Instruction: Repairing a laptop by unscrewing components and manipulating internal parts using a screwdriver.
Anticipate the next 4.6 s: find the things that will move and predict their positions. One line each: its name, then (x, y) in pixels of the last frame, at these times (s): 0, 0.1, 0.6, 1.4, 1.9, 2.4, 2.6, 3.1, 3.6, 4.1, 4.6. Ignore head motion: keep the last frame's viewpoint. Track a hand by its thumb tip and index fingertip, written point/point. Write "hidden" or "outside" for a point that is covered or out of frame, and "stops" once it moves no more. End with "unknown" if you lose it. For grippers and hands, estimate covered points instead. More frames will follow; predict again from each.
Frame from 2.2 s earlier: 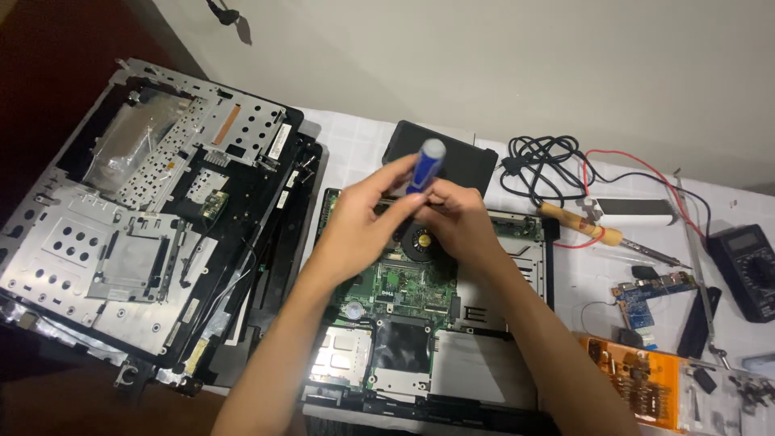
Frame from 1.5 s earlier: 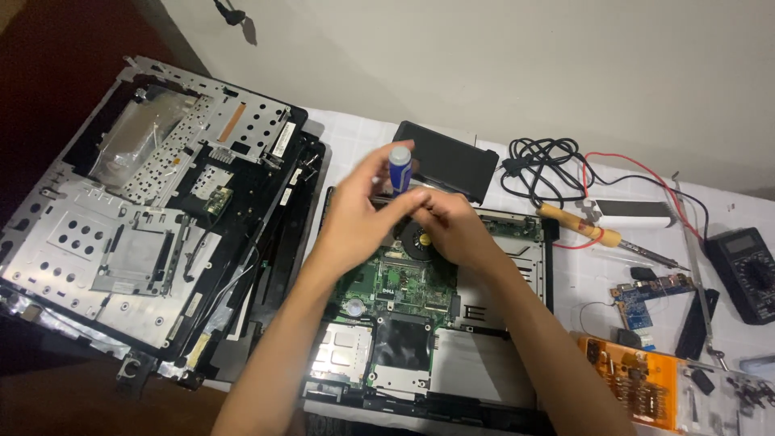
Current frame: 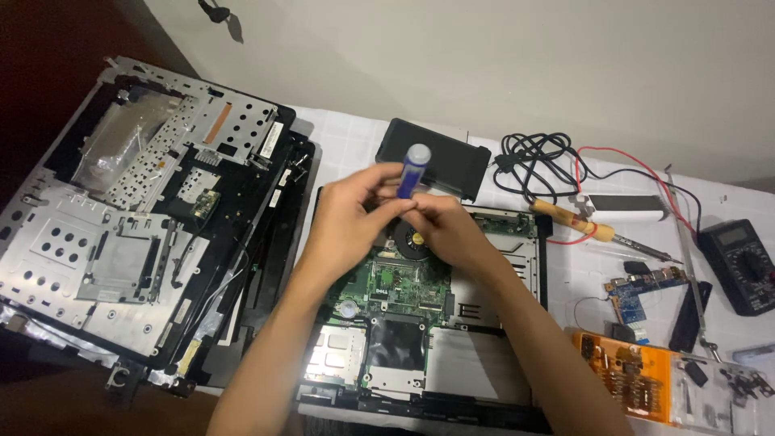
blue-handled screwdriver: (408, 182) (405, 189) (398, 198) (408, 179) (383, 173) (385, 171) (383, 167) (381, 166) (398, 188) (403, 189) (400, 181)
left hand: (410, 206)/(413, 168) (420, 212)/(410, 176) (418, 218)/(398, 199) (413, 202)/(418, 174) (408, 190)/(384, 175) (404, 196)/(387, 183) (405, 191)/(395, 171) (402, 191)/(398, 161) (415, 212)/(411, 184) (414, 216)/(405, 185) (423, 209)/(409, 163)
right hand: (394, 199)/(394, 223) (390, 214)/(391, 207) (412, 213)/(420, 227) (405, 212)/(402, 217) (400, 212)/(394, 220) (404, 213)/(403, 221) (399, 214)/(396, 218) (396, 212)/(393, 215) (393, 218)/(397, 216) (401, 212)/(407, 229) (401, 219)/(394, 227)

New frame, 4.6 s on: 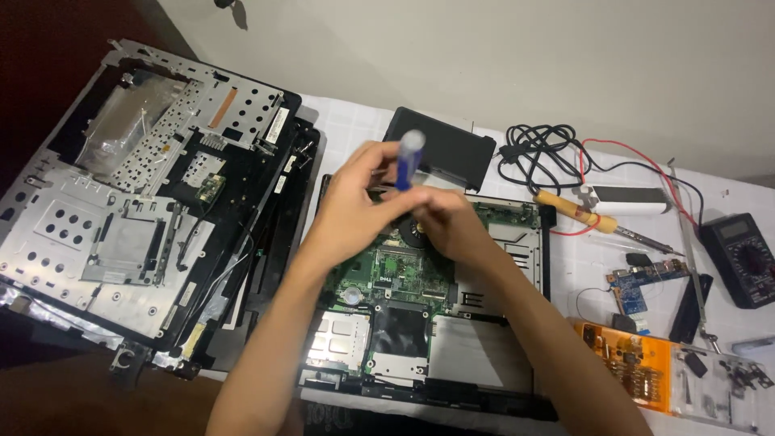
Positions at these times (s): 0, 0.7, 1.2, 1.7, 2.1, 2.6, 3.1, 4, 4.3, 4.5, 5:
blue-handled screwdriver: (406, 170) (396, 176) (407, 178) (405, 172) (401, 165) (399, 159) (395, 160) (406, 182) (399, 183) (409, 181) (396, 187)
left hand: (428, 196)/(415, 150) (424, 196)/(403, 161) (423, 206)/(422, 167) (414, 196)/(414, 152) (416, 197)/(412, 145) (408, 183)/(408, 149) (403, 183)/(407, 157) (406, 204)/(418, 161) (420, 211)/(403, 168) (407, 201)/(416, 158) (411, 213)/(399, 173)
right hand: (405, 208)/(398, 216) (397, 212)/(397, 208) (390, 201)/(393, 207) (394, 203)/(398, 200) (388, 204)/(393, 201) (405, 200)/(396, 203) (397, 201)/(390, 211) (396, 209)/(397, 215) (397, 213)/(402, 216) (397, 212)/(398, 214) (387, 219)/(397, 223)

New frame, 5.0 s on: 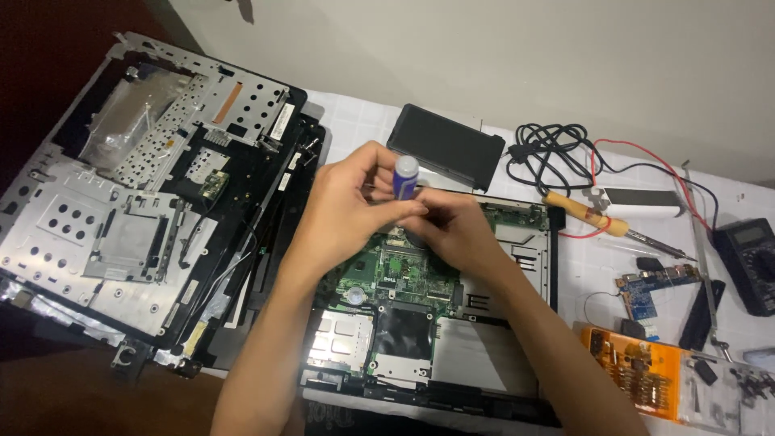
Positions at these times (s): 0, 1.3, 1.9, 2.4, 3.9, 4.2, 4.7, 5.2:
blue-handled screwdriver: (403, 188) (413, 178) (409, 180) (404, 179) (324, 135) (327, 136) (357, 161) (356, 160)
left hand: (419, 215)/(407, 174) (428, 195)/(406, 171) (425, 205)/(428, 147) (424, 212)/(424, 137) (349, 150)/(342, 121) (348, 151)/(340, 127) (386, 173)/(358, 148) (381, 158)/(366, 143)
right hand: (393, 220)/(403, 224) (402, 216)/(398, 220) (406, 216)/(402, 213) (408, 210)/(398, 211) (409, 195)/(396, 180) (401, 197)/(391, 184) (377, 179)/(373, 188) (374, 185)/(375, 189)

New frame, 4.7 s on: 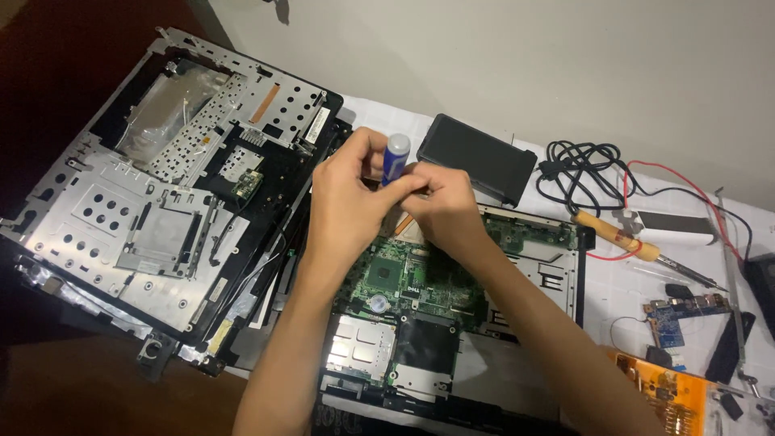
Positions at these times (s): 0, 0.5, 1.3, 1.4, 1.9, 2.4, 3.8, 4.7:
left hand: (426, 182)/(400, 156) (427, 168)/(412, 152) (415, 172)/(395, 142) (413, 170)/(383, 146) (418, 170)/(369, 155) (417, 175)/(374, 160) (410, 177)/(383, 129) (405, 183)/(397, 137)
right hand: (408, 187)/(404, 195) (406, 192)/(407, 196) (401, 192)/(403, 201) (399, 191)/(407, 202) (395, 194)/(402, 204) (405, 199)/(421, 210) (400, 197)/(395, 204) (399, 194)/(387, 198)

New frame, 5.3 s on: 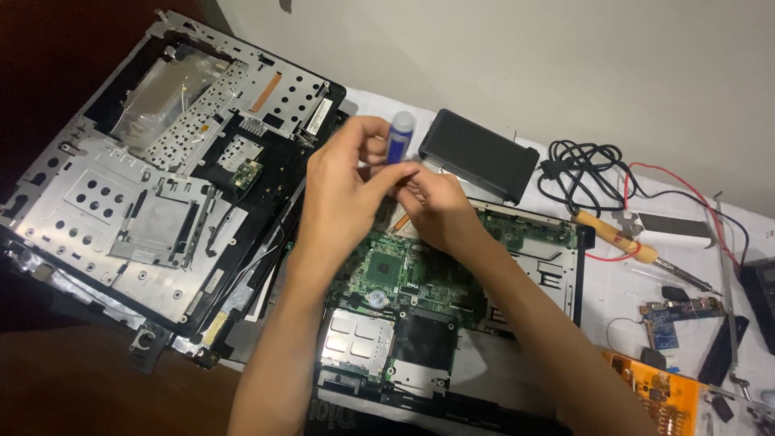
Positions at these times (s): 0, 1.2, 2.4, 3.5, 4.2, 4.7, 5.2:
blue-handled screwdriver: (397, 147) (405, 152) (385, 147) (375, 168) (379, 185) stops
left hand: (409, 168)/(392, 132) (405, 172)/(404, 130) (409, 162)/(397, 139) (391, 196)/(370, 182) (392, 218)/(388, 191) (394, 216)/(398, 182) (395, 214)/(388, 185)
right hand: (399, 189)/(397, 190) (396, 196)/(394, 198) (395, 205)/(393, 210) (386, 219)/(387, 220) (360, 187)/(362, 156) (380, 186)/(375, 157) (373, 199)/(363, 155)

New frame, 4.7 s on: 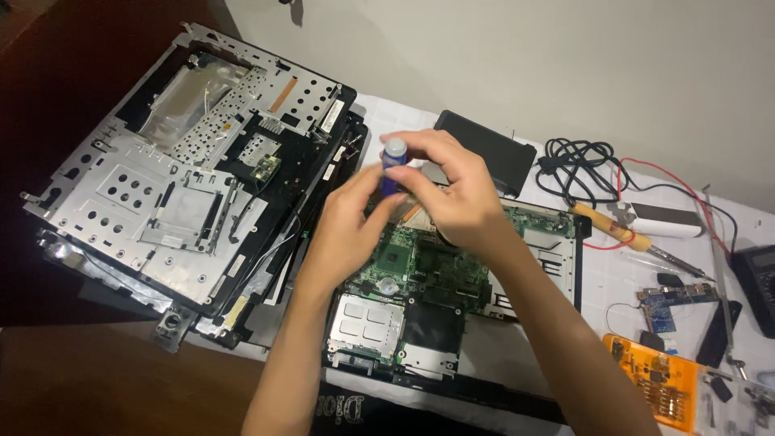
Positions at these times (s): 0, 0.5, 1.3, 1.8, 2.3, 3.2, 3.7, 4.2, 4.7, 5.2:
blue-handled screwdriver: (390, 173) (390, 167) (388, 175) (383, 170) (390, 172) (391, 171) (415, 166) (500, 231) (489, 246) (484, 242)
left hand: (403, 199)/(406, 169) (403, 198)/(397, 172) (399, 192)/(388, 174) (397, 195)/(392, 179) (404, 198)/(399, 183) (401, 199)/(378, 186) (421, 211)/(404, 170) (422, 237)/(425, 199) (426, 235)/(429, 201) (429, 235)/(431, 200)
right hand: (392, 168)/(387, 142) (387, 178)/(377, 139) (368, 186)/(367, 142) (380, 174)/(371, 133) (390, 175)/(385, 150) (377, 188)/(384, 157) (407, 168)/(400, 151) (489, 243)/(483, 219) (475, 253)/(470, 229) (472, 246)/(470, 229)

